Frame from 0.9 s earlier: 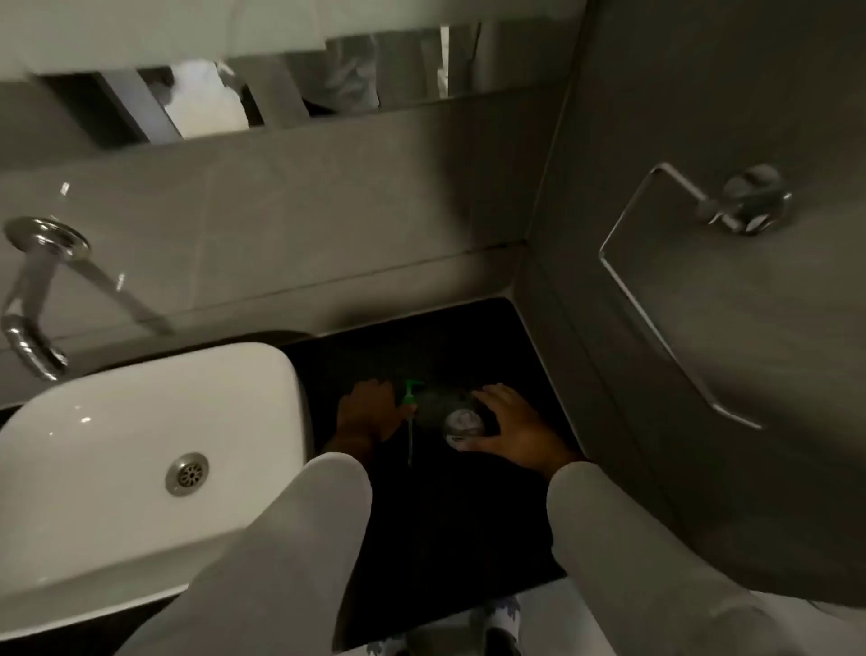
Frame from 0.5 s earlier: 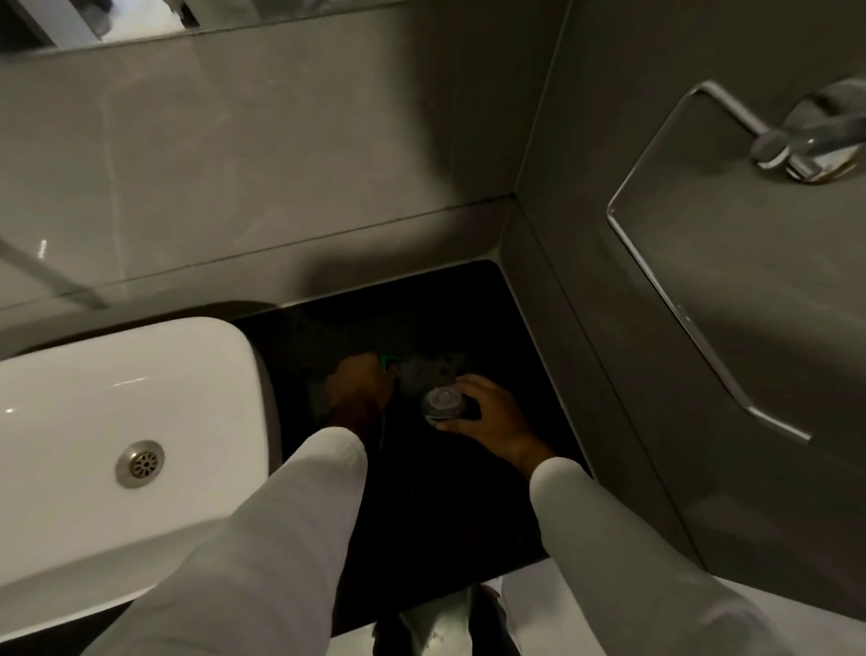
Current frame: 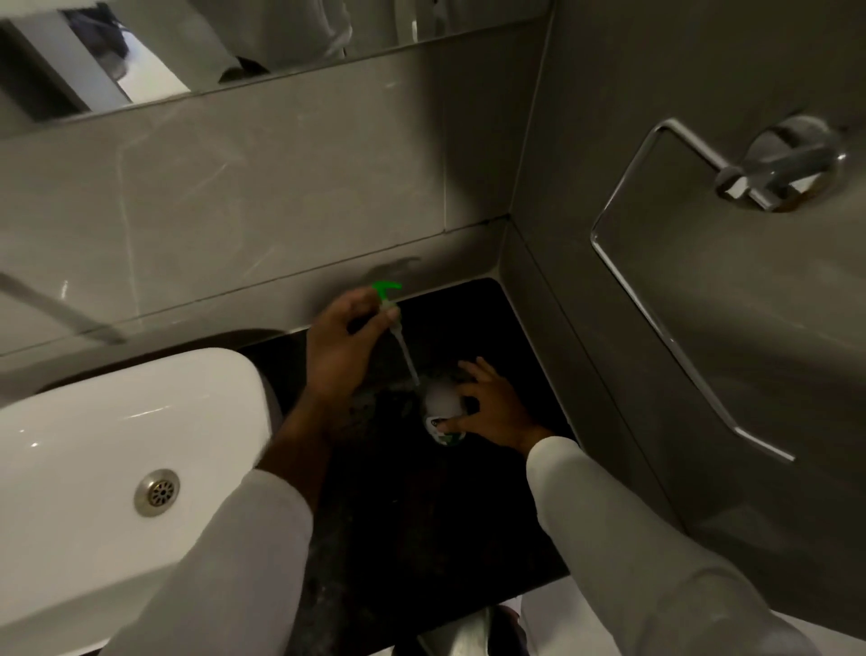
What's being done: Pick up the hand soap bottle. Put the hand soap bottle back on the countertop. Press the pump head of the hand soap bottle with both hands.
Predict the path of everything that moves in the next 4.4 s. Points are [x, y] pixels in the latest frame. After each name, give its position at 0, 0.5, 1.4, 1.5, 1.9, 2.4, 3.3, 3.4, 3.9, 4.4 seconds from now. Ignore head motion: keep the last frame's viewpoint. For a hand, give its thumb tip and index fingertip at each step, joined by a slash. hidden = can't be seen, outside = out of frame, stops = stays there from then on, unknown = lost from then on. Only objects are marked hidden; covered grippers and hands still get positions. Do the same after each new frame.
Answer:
green soap pump head with dip tube: [390, 306] [421, 328] [440, 387] stops
left hand: [395, 315]/[388, 300] [422, 342]/[411, 320] [441, 397]/[437, 374] [446, 398]/[434, 375] [458, 411]/[438, 357] [452, 402]/[429, 355] [451, 406]/[433, 365] [449, 398]/[433, 376] [454, 395]/[435, 388] [447, 400]/[439, 377]

